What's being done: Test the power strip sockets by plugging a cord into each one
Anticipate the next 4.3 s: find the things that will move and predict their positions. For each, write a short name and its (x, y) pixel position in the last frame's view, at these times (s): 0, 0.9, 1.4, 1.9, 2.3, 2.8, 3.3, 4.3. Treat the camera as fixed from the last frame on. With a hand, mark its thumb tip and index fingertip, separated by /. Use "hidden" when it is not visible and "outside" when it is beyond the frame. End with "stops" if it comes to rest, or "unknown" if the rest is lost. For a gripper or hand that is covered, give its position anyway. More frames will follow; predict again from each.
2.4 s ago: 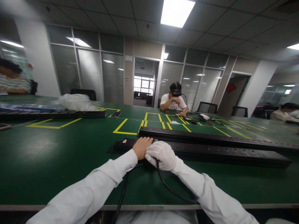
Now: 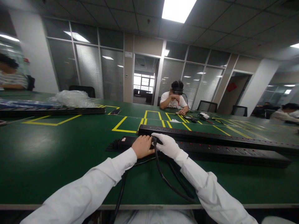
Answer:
black power cord with plug: (165, 181) (198, 166) (204, 166) (201, 169) (198, 169) (188, 170) (172, 170) (157, 185)
long black power strip: (197, 151) (197, 151) (197, 151) (197, 151) (193, 151) (182, 151) (183, 150) (185, 150)
left hand: (157, 149)/(152, 141) (159, 149)/(153, 140) (159, 149)/(155, 136) (161, 150)/(159, 137) (156, 150)/(154, 138) (150, 148)/(149, 138) (153, 150)/(148, 141) (150, 149)/(148, 140)
right hand: (156, 143)/(153, 135) (163, 133)/(160, 129) (169, 135)/(167, 134) (167, 139)/(165, 136) (165, 138)/(164, 134) (157, 139)/(157, 133) (148, 140)/(150, 134) (152, 147)/(149, 135)

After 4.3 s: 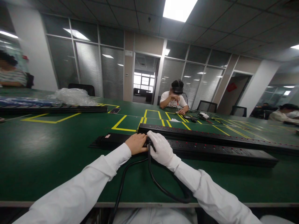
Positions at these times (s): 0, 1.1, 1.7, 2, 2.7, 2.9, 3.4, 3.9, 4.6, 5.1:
black power cord with plug: (156, 183) (155, 182) (155, 182) (155, 181) (155, 182) (156, 182) (155, 182) (155, 182) (153, 184) (166, 173)
right hand: (152, 146)/(149, 133) (153, 144)/(149, 135) (152, 146)/(148, 135) (152, 145)/(148, 135) (152, 145)/(148, 135) (152, 145)/(148, 135) (150, 144)/(148, 135) (148, 143)/(146, 135) (149, 141)/(147, 136) (150, 139)/(148, 135)

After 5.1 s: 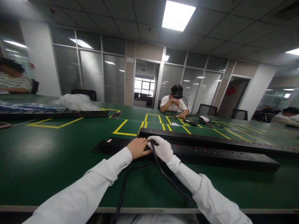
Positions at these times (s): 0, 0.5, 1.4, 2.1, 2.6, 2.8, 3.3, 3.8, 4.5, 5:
black power cord with plug: (166, 177) (156, 188) (155, 188) (155, 188) (156, 188) (169, 173) (158, 185) (170, 176) (186, 169) (189, 172)
right hand: (151, 143)/(148, 139) (152, 144)/(148, 139) (150, 144)/(149, 137) (150, 144)/(149, 137) (150, 144)/(149, 137) (151, 142)/(150, 136) (151, 143)/(150, 136) (151, 142)/(151, 135) (154, 139)/(153, 135) (163, 135)/(162, 130)

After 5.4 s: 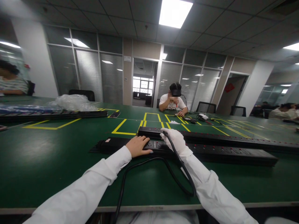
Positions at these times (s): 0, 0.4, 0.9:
black power cord with plug: (187, 173) (190, 171) (178, 170)
right hand: (162, 135)/(162, 130) (161, 138)/(159, 134) (159, 142)/(157, 136)

